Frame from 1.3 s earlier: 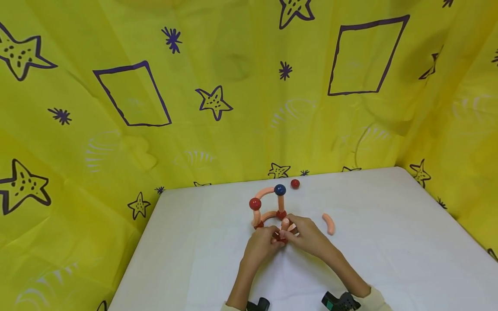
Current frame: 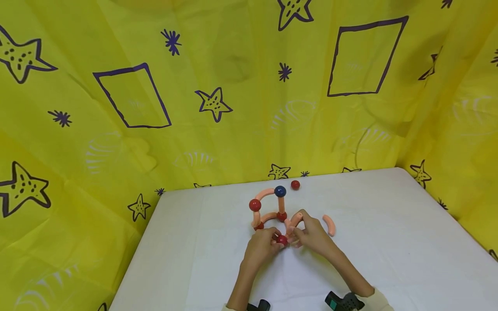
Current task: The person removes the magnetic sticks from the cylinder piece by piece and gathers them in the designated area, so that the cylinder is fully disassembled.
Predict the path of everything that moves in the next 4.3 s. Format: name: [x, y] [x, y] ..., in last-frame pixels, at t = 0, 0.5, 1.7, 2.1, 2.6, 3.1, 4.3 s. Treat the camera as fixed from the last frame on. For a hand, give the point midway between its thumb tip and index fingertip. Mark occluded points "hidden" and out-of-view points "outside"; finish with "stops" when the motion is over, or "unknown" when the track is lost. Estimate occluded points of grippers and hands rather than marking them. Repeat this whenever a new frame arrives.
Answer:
long straight peach magnetic stick: [294, 223] [290, 226] [300, 217] [311, 214] [347, 209] [368, 219] [370, 221]
right hand: [295, 228] [292, 229] [302, 218] [312, 213] [349, 207] [371, 221] [375, 223]

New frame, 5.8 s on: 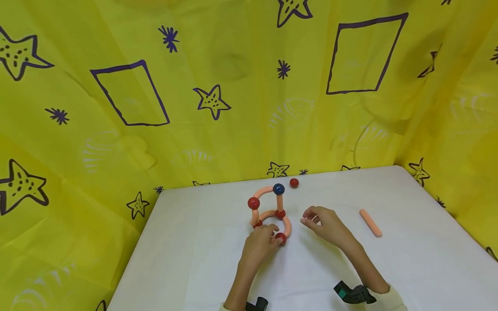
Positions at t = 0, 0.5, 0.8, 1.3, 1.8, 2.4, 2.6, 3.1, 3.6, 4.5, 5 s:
curved peach magnetic stick: [255, 217] [256, 217] [256, 217] [256, 219] [255, 219] [255, 222] [255, 223] [257, 225] [267, 230] [271, 230] [273, 230]
curved peach magnetic stick: [263, 190] [263, 190] [263, 190] [263, 191] [261, 191] [260, 193] [260, 192] [259, 193] [257, 199] stops
left hand: [284, 237] [275, 219] [257, 205] [263, 205] [261, 206] [259, 207] [259, 207] [263, 211] [269, 218] stops
right hand: [306, 220] [288, 230] [282, 234] [281, 240] [281, 240] [281, 239] [282, 239] [283, 236] [287, 234] [291, 227] [291, 225]

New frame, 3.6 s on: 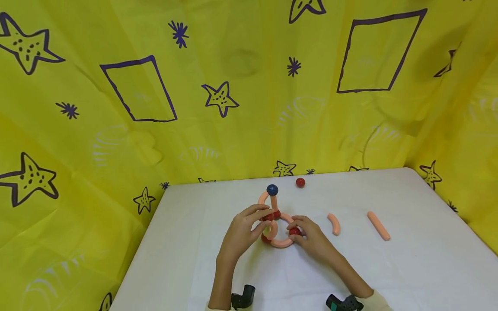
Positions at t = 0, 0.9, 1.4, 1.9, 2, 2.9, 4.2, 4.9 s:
curved peach magnetic stick: [273, 230] [277, 230] [279, 230] [280, 231] [280, 230] [284, 229] [288, 226] [310, 214]
right hand: [293, 234] [297, 227] [297, 225] [292, 226] [288, 227] [282, 224] [284, 223] [309, 207]

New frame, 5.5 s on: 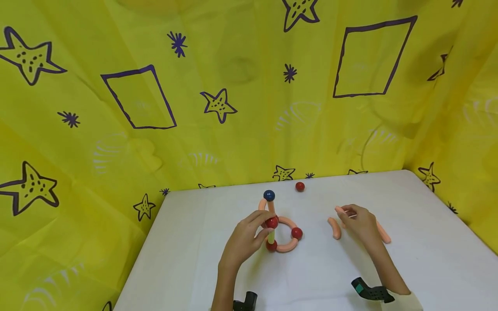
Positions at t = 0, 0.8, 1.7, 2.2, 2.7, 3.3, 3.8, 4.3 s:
curved peach magnetic stick: [342, 215] [343, 225] stops
curved peach magnetic stick: [262, 204] [263, 204] [263, 204] [262, 204] [262, 204] [262, 203] [261, 217] [265, 224]
right hand: [343, 210] [344, 221] [346, 217] [322, 217] [298, 229] [296, 231] [297, 229] [295, 227]

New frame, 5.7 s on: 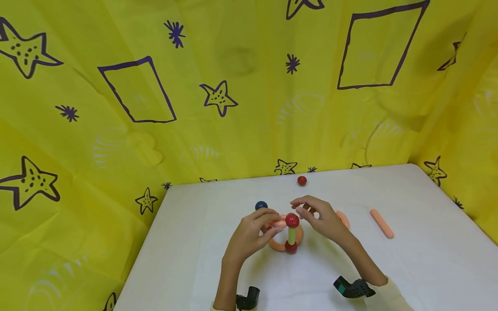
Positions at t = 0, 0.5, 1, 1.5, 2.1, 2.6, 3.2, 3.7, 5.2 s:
curved peach magnetic stick: [275, 224] [276, 224] [276, 225] [277, 226] [275, 227] [271, 228] [266, 227] [264, 227] [256, 217]
left hand: [286, 227] [288, 227] [288, 227] [287, 227] [285, 228] [282, 229] [279, 229] [277, 230] [262, 211]
right hand: [298, 209] [290, 224] [290, 224] [290, 224] [289, 224] [288, 225] [289, 226] [292, 224] [273, 205]

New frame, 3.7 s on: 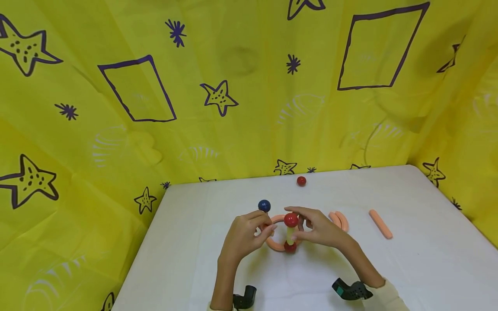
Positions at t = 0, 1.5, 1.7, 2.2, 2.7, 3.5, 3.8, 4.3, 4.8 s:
curved peach magnetic stick: [264, 227] [256, 217] [256, 217] [253, 219] [253, 219] [252, 217] [247, 217] [227, 222] [224, 233]
left hand: [277, 230] [262, 211] [262, 212] [261, 213] [263, 213] [262, 211] [256, 210] [235, 216] [229, 228]
right hand: [292, 224] [273, 205] stops

